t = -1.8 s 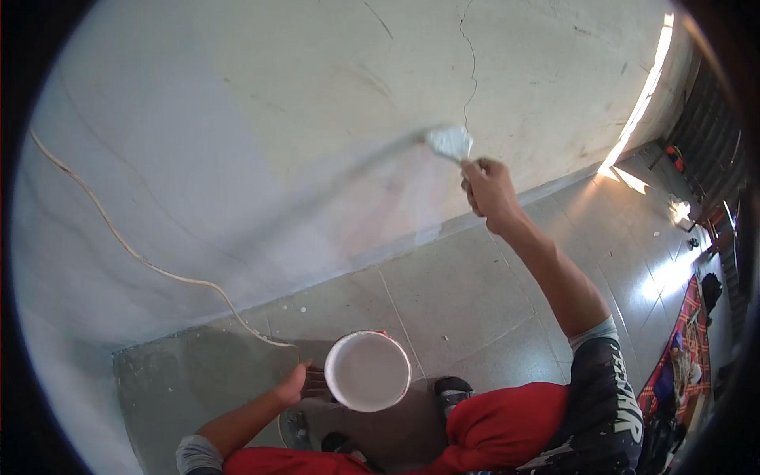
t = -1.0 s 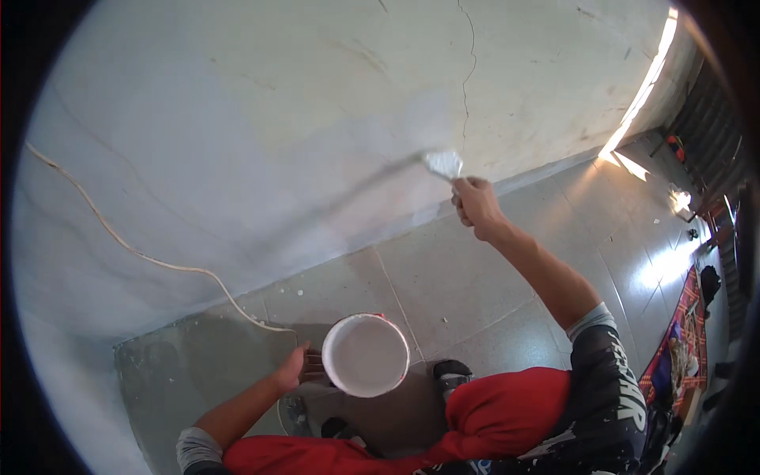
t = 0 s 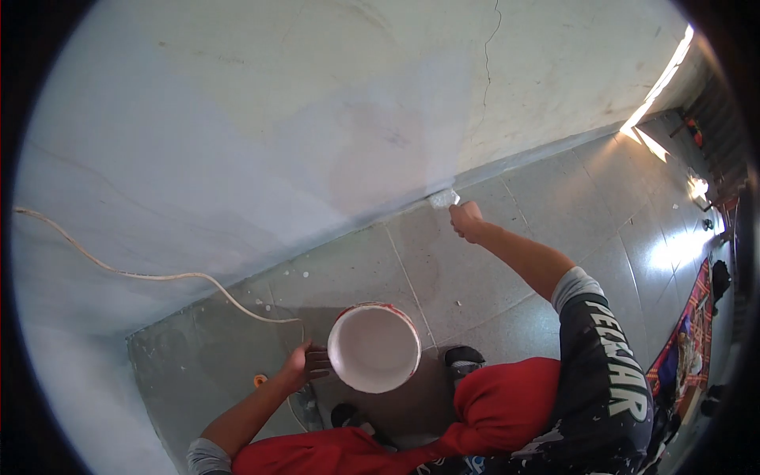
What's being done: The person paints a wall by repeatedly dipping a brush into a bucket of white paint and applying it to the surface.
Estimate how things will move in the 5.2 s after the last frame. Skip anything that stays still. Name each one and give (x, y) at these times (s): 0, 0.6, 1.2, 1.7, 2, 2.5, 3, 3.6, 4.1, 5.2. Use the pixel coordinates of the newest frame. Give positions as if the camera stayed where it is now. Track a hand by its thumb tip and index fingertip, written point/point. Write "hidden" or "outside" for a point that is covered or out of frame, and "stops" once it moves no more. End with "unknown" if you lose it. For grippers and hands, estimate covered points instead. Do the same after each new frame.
white paintbrush: (445, 199) (443, 201) (452, 126) (481, 176) (475, 189) (374, 304) (367, 358) (367, 353) (369, 366) (409, 292)
left hand: (310, 337)/(326, 347) (311, 331)/(329, 342) (312, 330)/(331, 340) (313, 329)/(332, 340) (314, 328)/(331, 338) (320, 324)/(338, 336) (320, 328)/(333, 340) (321, 330)/(333, 341) (319, 329)/(334, 340) (322, 330)/(340, 333)
right hand: (451, 206)/(453, 215) (452, 211)/(453, 222) (470, 141)/(475, 157) (494, 186)/(495, 199) (492, 200)/(493, 210) (406, 301)/(411, 288) (384, 349)/(377, 349) (379, 348)/(380, 348) (379, 352)/(386, 346) (445, 288)/(446, 309)

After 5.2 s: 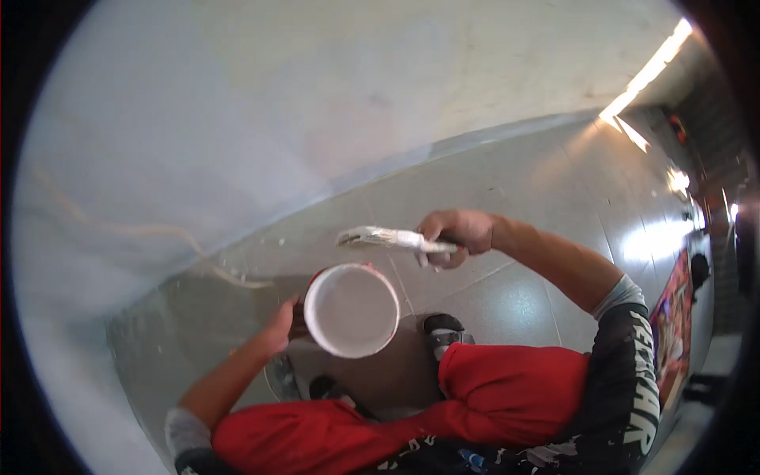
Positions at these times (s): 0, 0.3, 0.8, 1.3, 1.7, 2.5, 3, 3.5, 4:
white paintbrush: (389, 240) (479, 132) (477, 109) (478, 88) (473, 91) (458, 144) (462, 123) (461, 142) (451, 153)
left hand: (299, 295)/(317, 298) (295, 303)/(312, 316) (297, 299)/(312, 306) (296, 297)/(312, 305) (290, 297)/(308, 310) (285, 309)/(302, 323) (285, 314)/(299, 327) stops
right hand: (426, 235)/(427, 259) (498, 149)/(493, 164) (485, 125)/(485, 135) (491, 110)/(485, 117) (485, 115)/(486, 125) (466, 157)/(469, 168) (474, 141)/(470, 150) (467, 154)/(466, 167) (460, 164)/(457, 176)

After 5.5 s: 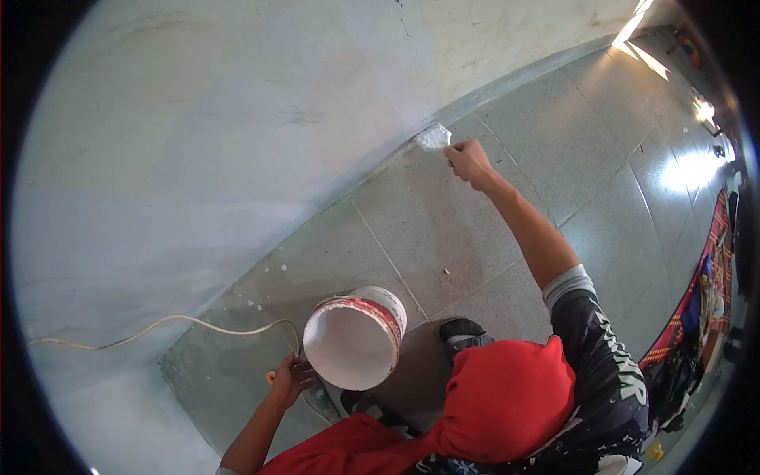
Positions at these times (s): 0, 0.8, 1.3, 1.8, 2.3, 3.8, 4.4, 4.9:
white paintbrush: (436, 139) (439, 147) (438, 136) (431, 120) (427, 146) outside (414, 152) (303, 362)
left hand: (292, 352)/(307, 359) (291, 353)/(306, 361) (289, 354)/(304, 362) (290, 352)/(306, 361) (285, 353)/(303, 362) (291, 331)/(317, 337) (293, 327)/(314, 336) (292, 325)/(314, 330)
right hand: (446, 149)/(453, 162) (453, 158)/(458, 170) (451, 148)/(455, 160) (446, 135)/(447, 151) (438, 155)/(442, 168) (453, 35)/(442, 53) (448, 157)/(459, 172) (323, 366)/(316, 346)

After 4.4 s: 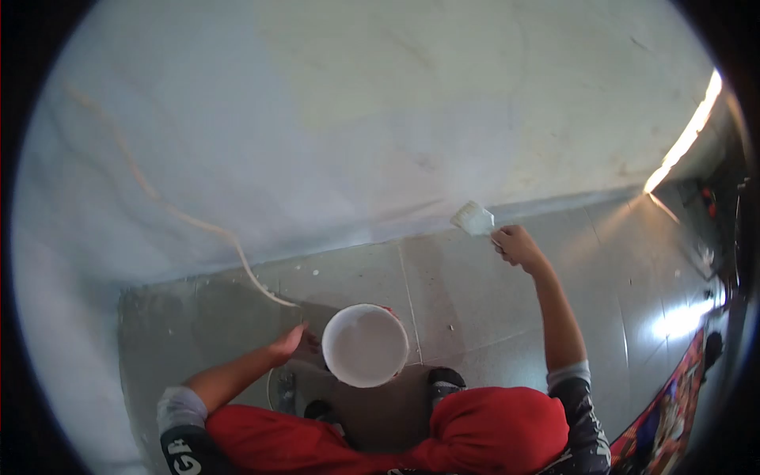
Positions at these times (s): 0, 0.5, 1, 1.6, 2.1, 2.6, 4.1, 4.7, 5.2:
white paintbrush: (476, 221) (364, 314) (357, 343) (363, 356) (362, 354) (385, 350) outside (281, 40) hidden
left hand: (306, 320)/(318, 338) (318, 311)/(332, 326) (309, 316)/(324, 327) (314, 316)/(326, 329) (312, 315)/(326, 327) (312, 316)/(325, 329) (351, 255)/(343, 248) (360, 279)/(354, 274) (360, 279)/(353, 275)
right hand: (496, 232)/(499, 244) (395, 312)/(394, 298) (379, 343)/(361, 336) (375, 351)/(375, 350) (375, 331)/(393, 335) (406, 328)/(418, 341) outside (297, 90)/(300, 52) unknown

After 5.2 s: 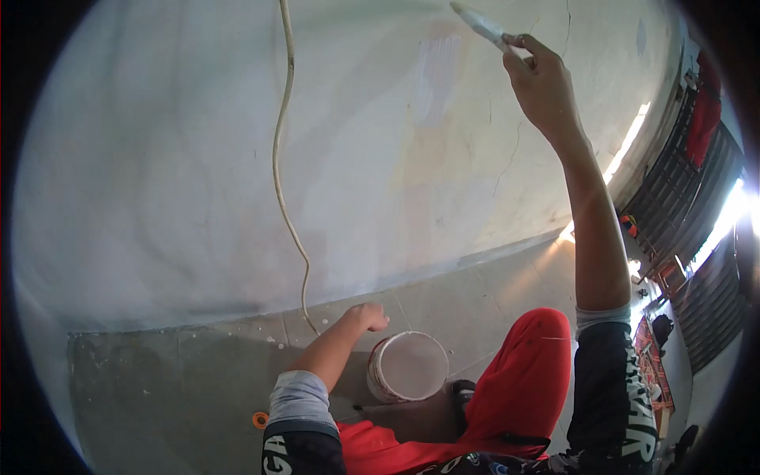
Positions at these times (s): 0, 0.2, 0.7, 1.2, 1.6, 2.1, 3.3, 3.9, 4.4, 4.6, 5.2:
white paintbrush: (484, 28) (442, 88) (420, 159) (416, 158) (408, 193) (438, 82) (391, 229) (496, 22) (403, 247) (430, 170) (434, 193)
left hand: (388, 317)/(375, 316) (383, 318)/(371, 316) (384, 323)/(373, 321) (371, 327)/(366, 324) (365, 335)/(365, 332) (361, 335)/(363, 333) stops
right hand: (510, 55)/(509, 44) (452, 126)/(453, 107) (441, 165)/(439, 161) (421, 194)/(426, 171) (425, 202)/(426, 195) (448, 115)/(450, 102) (406, 245)/(404, 244) (477, 23)/(478, 13) (417, 250)/(415, 244) (449, 176)/(449, 169) (445, 218)/(443, 209)

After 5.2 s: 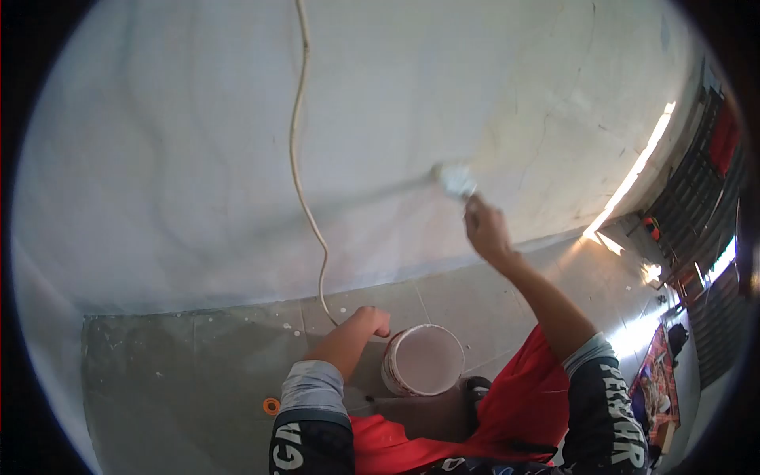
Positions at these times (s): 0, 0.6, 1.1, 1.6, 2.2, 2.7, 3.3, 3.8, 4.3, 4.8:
white paintbrush: (458, 183) (572, 44) (445, 223) (504, 114) (489, 158) (521, 110) (483, 211) (542, 67) (485, 193) (437, 291)
left hand: (378, 330)/(377, 328) (379, 336)/(373, 334) (380, 336)/(376, 333) (376, 336)/(373, 334) (376, 332)/(375, 330) (374, 334)/(372, 333) (374, 329)/(372, 328) (371, 330)/(369, 329) (373, 327)/(371, 326) (356, 335)/(353, 333)
right hand: (469, 209)/(467, 200) (557, 37)/(557, 31) (453, 242)/(454, 231) (527, 118)/(523, 108) (491, 182)/(495, 180) (543, 118)/(537, 106) (495, 221)/(494, 213) (561, 79)/(557, 68) (500, 209)/(500, 199) (459, 280)/(449, 273)

